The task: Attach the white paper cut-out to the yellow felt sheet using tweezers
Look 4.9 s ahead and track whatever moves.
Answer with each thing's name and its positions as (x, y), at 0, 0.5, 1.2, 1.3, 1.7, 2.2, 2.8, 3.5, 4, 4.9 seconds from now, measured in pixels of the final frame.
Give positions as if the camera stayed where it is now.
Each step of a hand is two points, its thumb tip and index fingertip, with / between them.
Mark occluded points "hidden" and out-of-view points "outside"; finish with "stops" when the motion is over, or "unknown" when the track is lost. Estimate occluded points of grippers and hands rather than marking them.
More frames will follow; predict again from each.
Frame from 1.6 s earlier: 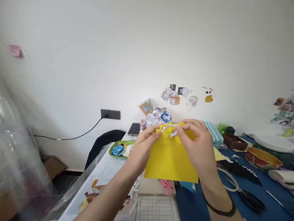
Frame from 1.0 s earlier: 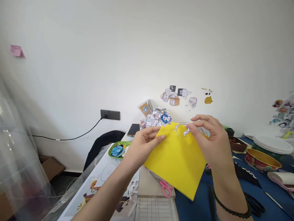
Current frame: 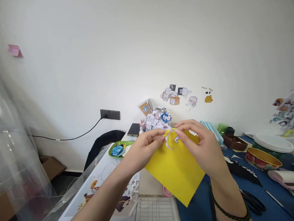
yellow felt sheet: (175, 166) (154, 115) (152, 107) (142, 103) (134, 103) (135, 108) (135, 107) (133, 107) (157, 122) (143, 148)
curved white paper cut-out: (171, 136) (211, 99) (189, 107) (179, 121) (161, 124) (159, 125) (158, 125) (156, 127) (164, 152) (161, 173)
left hand: (167, 138)/(172, 134) (136, 126)/(133, 126) (158, 126)/(156, 119) (151, 123)/(150, 116) (147, 120)/(147, 116) (149, 121)/(149, 115) (158, 128)/(157, 118) (158, 128)/(155, 120) (169, 152)/(165, 140) (151, 162)/(152, 162)
right hand: (178, 132)/(178, 135) (182, 124)/(210, 107) (206, 117)/(189, 110) (201, 119)/(179, 118) (186, 125)/(162, 124) (181, 128)/(163, 125) (180, 130)/(163, 126) (170, 139)/(162, 127) (181, 140)/(177, 139) (162, 167)/(162, 169)

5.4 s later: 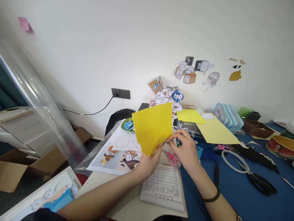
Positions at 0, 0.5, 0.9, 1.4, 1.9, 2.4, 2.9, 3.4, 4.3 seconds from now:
yellow felt sheet: (153, 127) (148, 125) (155, 125) (156, 126) (151, 125) (149, 125) (145, 125) (147, 124) (177, 134)
curved white paper cut-out: (167, 144) (172, 140) (155, 142) (152, 144) (152, 146) (150, 146) (163, 134) (178, 134) (200, 125)
left hand: (164, 145)/(165, 139) (160, 139)/(164, 137) (164, 145)/(168, 142) (164, 158)/(170, 152) (162, 157)/(169, 146) (162, 149)/(168, 148) (150, 137)/(155, 131) (152, 136)/(156, 132) (201, 198)/(218, 186)
right hand: (171, 139)/(170, 141) (171, 137)/(170, 140) (168, 145)/(159, 146) (167, 150)/(155, 146) (167, 150)/(155, 148) (166, 150)/(155, 148) (174, 142)/(165, 139) (176, 134)/(173, 135) (201, 125)/(196, 128)

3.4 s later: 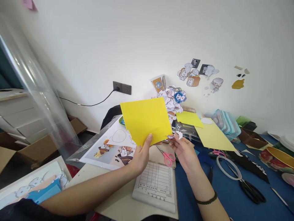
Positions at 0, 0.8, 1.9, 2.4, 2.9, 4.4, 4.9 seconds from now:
yellow felt sheet: (147, 121) (176, 134) (169, 146) (168, 144) (166, 143) (184, 131) (186, 128)
curved white paper cut-out: (177, 135) (200, 128) (180, 119) (180, 120) (179, 124) (181, 100) (183, 100)
left hand: (151, 134)/(155, 130) (199, 201)/(217, 191) (177, 123)/(183, 123) (177, 126)/(185, 121) (172, 127)/(185, 121) (181, 111)/(179, 97) (186, 113)/(187, 96)
right hand: (175, 135)/(172, 135) (201, 128)/(196, 130) (188, 113)/(185, 121) (187, 114)/(187, 123) (186, 117)/(187, 125) (217, 103)/(211, 111) (193, 100)/(191, 101)

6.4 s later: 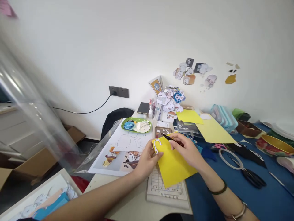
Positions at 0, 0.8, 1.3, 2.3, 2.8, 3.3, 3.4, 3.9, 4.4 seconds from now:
yellow felt sheet: (175, 161) (170, 160) (170, 161) (171, 160) (170, 160) (170, 156) (171, 157) (173, 160) (174, 165)
black tweezers: (171, 139) (173, 146) stops
left hand: (165, 152)/(161, 142) (166, 152)/(164, 143) (166, 153)/(164, 144) (166, 153)/(163, 143) (166, 153)/(163, 144) (161, 151)/(159, 140) (161, 150)/(158, 137) (164, 154)/(159, 135) (158, 142)/(164, 142)
right hand: (174, 142)/(172, 141) (172, 147)/(170, 147) (172, 148)/(170, 147) (174, 147)/(172, 146) (171, 149)/(170, 149) (174, 149)/(172, 148) (175, 147)/(173, 147) stops

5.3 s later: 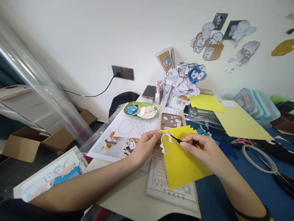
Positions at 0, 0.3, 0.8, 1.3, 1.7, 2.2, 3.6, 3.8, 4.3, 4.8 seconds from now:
yellow felt sheet: (185, 157) (186, 159) (184, 158) (185, 158) (186, 159) (185, 158) (187, 161) stops
curved white paper cut-out: (165, 140) (166, 138) (165, 139) (165, 139) (165, 140) (173, 143) (168, 144) (168, 144) (167, 146) (166, 146)
black tweezers: (181, 142) (182, 140) (179, 138) (179, 138) (179, 139) (186, 138) (181, 139) stops
left hand: (166, 131)/(172, 138) (166, 133)/(172, 137) (165, 133)/(169, 136) (166, 136)/(170, 136) (165, 134)/(170, 136) (165, 135)/(170, 138) (167, 135)/(171, 139) (167, 136)/(171, 139) (168, 138)/(172, 140) (167, 139)/(170, 143)
right hand: (181, 143)/(182, 150) (181, 140)/(181, 144) (179, 138)/(178, 143) (178, 139)/(177, 143) (179, 140)/(178, 143) (186, 140)/(186, 143) (179, 138)/(178, 143) stops

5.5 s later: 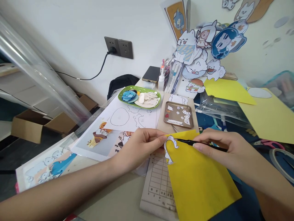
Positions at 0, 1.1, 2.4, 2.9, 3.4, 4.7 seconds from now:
curved white paper cut-out: (170, 147) (170, 148) (166, 153) (167, 153) (167, 154) (168, 151)
black tweezers: (198, 144) (197, 143) (195, 162) stops
left hand: (171, 138)/(174, 144) (171, 138)/(174, 143) (171, 138)/(169, 145) (171, 138)/(170, 145) (171, 138)/(170, 144) (172, 155)/(173, 138)
right hand: (193, 144)/(192, 148) (191, 143)/(189, 147) (187, 162)/(186, 165) (192, 164)/(191, 166) (188, 161)/(189, 168) (188, 161)/(191, 169)

